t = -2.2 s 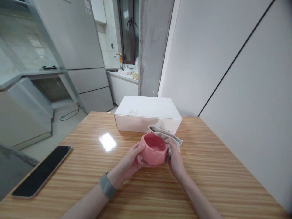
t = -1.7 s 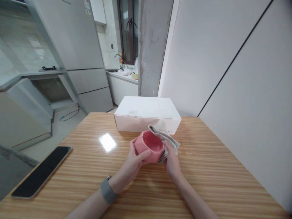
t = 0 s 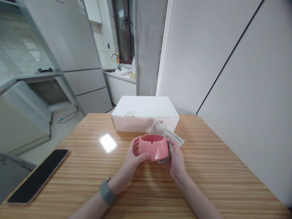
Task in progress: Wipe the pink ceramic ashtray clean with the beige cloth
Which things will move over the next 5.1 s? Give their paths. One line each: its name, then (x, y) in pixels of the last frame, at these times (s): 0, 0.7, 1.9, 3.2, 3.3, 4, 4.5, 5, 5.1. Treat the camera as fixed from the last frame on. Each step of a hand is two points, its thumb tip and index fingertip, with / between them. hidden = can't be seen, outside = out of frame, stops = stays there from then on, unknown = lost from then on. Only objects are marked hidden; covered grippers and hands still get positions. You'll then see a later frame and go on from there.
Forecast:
pink ceramic ashtray: (153, 147) (149, 147) (146, 147) (147, 148) (150, 146) (148, 148) stops
left hand: (150, 153)/(144, 138) (142, 143)/(145, 138) (145, 145)/(138, 133) (145, 145)/(139, 133) (140, 143)/(140, 135) (144, 148)/(145, 137) (141, 142)/(138, 134) (143, 144)/(141, 135) (143, 144)/(141, 136)

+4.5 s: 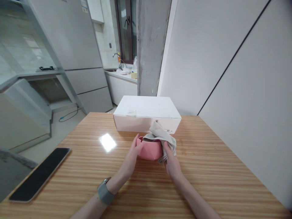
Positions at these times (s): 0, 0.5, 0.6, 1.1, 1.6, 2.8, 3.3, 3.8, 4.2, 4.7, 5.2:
pink ceramic ashtray: (150, 149) (149, 150) (148, 149) (150, 154) (150, 150) (148, 157) (154, 161) (151, 158) (155, 155) (153, 155) (153, 154)
beige cloth: (163, 137) (163, 139) (162, 139) (164, 136) (172, 139) (160, 136) (159, 136) (160, 137) stops
left hand: (143, 142)/(140, 134) (145, 144)/(143, 136) (145, 144)/(143, 136) (145, 144)/(146, 138) (141, 139)/(150, 144) (143, 142)/(150, 143) (156, 161)/(151, 143) (148, 147)/(148, 143) (159, 170)/(147, 138) (153, 155)/(148, 142) (154, 158)/(143, 139)
right hand: (164, 139)/(160, 134) (165, 138)/(158, 135) (163, 140)/(157, 136) (168, 141)/(163, 134) (182, 136)/(174, 131) (162, 142)/(157, 137) (163, 140)/(154, 139) (161, 145)/(155, 140) (165, 138)/(155, 139) (162, 142)/(155, 139) (163, 138)/(154, 137)

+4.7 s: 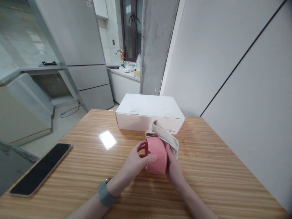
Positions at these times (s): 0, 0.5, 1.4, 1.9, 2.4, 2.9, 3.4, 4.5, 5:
pink ceramic ashtray: (156, 155) (156, 154) (149, 150) (154, 147) (152, 147) (149, 143) (150, 144) (150, 144) (147, 146)
beige cloth: (165, 136) (165, 136) (163, 145) (169, 141) (167, 145) (166, 146) (167, 146) (167, 146) (164, 146)
left hand: (157, 155)/(150, 142) (157, 159)/(146, 139) (150, 146)/(144, 137) (159, 162)/(145, 133) (156, 154)/(142, 136) (152, 150)/(143, 134) (154, 151)/(138, 129) (156, 154)/(140, 133) (147, 143)/(142, 135)

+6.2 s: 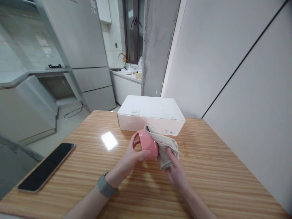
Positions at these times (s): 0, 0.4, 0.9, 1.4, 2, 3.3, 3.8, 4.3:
pink ceramic ashtray: (148, 145) (147, 149) (147, 145) (147, 143) (154, 147) (147, 145) (153, 149) (189, 152)
beige cloth: (166, 147) (159, 147) (164, 146) (174, 141) (170, 143) (171, 150) (208, 200) (220, 200)
left hand: (151, 150)/(142, 133) (143, 139)/(148, 139) (146, 144)/(148, 140) (141, 138)/(150, 138) (160, 160)/(146, 136) (152, 156)/(140, 132) (156, 159)/(147, 135) (200, 171)/(182, 136)
right hand: (168, 146)/(159, 141) (160, 156)/(157, 147) (163, 154)/(159, 147) (183, 138)/(175, 133) (172, 141)/(159, 138) (179, 143)/(171, 137) (213, 174)/(198, 162) (228, 182)/(231, 171)

